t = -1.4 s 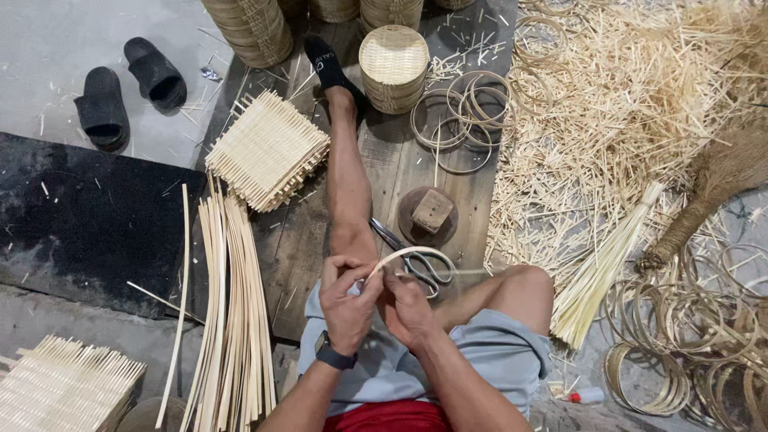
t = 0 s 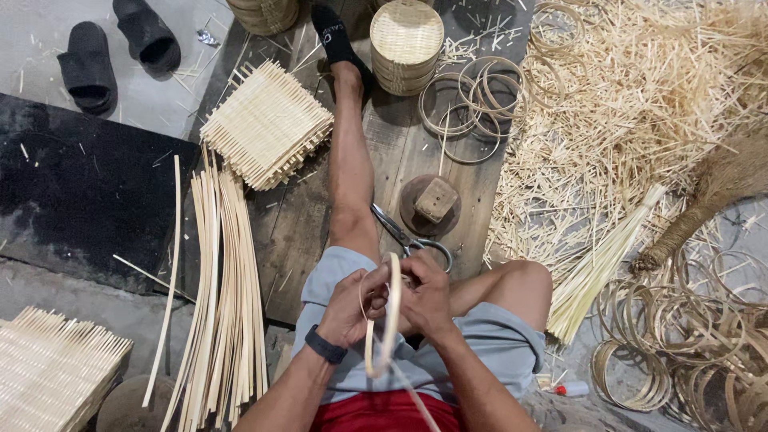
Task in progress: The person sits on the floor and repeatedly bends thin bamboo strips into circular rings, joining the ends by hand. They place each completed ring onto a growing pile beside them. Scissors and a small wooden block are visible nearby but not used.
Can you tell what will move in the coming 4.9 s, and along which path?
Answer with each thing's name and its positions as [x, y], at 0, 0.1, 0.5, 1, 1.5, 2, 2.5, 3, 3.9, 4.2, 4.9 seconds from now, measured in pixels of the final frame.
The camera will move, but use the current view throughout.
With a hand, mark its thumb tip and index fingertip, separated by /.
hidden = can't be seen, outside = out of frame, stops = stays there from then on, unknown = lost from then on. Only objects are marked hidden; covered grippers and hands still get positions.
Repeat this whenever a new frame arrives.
bamboo strip ring: [384, 314] [379, 313] [397, 308] [355, 239] [343, 243] [315, 229] [340, 218] [362, 233] [349, 287] [384, 315] [387, 307]
metal scissors: [408, 239] [408, 239] [408, 239] [408, 239] [408, 239] [404, 243] [407, 292] [400, 294] [377, 245] stops
thin bamboo binding strip: [408, 386] [398, 391] [381, 317] [359, 231] [353, 279] [381, 212] [361, 211] [383, 219] [352, 166] stops
left hand: [379, 268]/[381, 278] [376, 267]/[383, 278] [368, 256]/[363, 266] [330, 259]/[329, 245] [316, 247]/[315, 235] [293, 239]/[300, 235] [327, 239]/[331, 235] [346, 248]/[350, 244] [307, 251]/[315, 262] [357, 247]/[372, 264] [364, 230]/[370, 258]
right hand: [392, 275]/[396, 267] [392, 274]/[394, 268] [403, 269]/[401, 262] [346, 261]/[349, 268] [388, 307]/[389, 319] [410, 262]/[425, 234] [413, 317]/[427, 299] [410, 322]/[427, 313] [414, 237]/[416, 224] [374, 279]/[374, 260] [394, 258]/[396, 245]

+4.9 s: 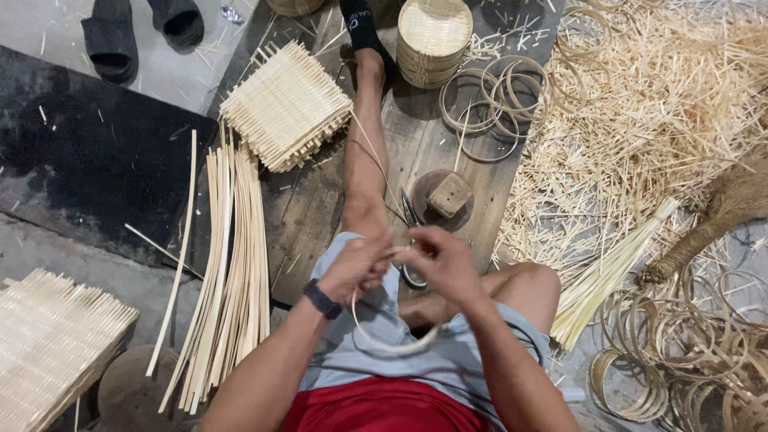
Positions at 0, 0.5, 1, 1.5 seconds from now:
bamboo strip ring: [396, 300] [398, 276] hidden hidden
left hand: [378, 222]/[382, 250] [371, 222]/[364, 241] [287, 246]/[270, 239] [237, 295]/[231, 299]
right hand: [407, 252]/[410, 239] [441, 232]/[420, 249] [461, 182]/[456, 169] [365, 174]/[376, 171]

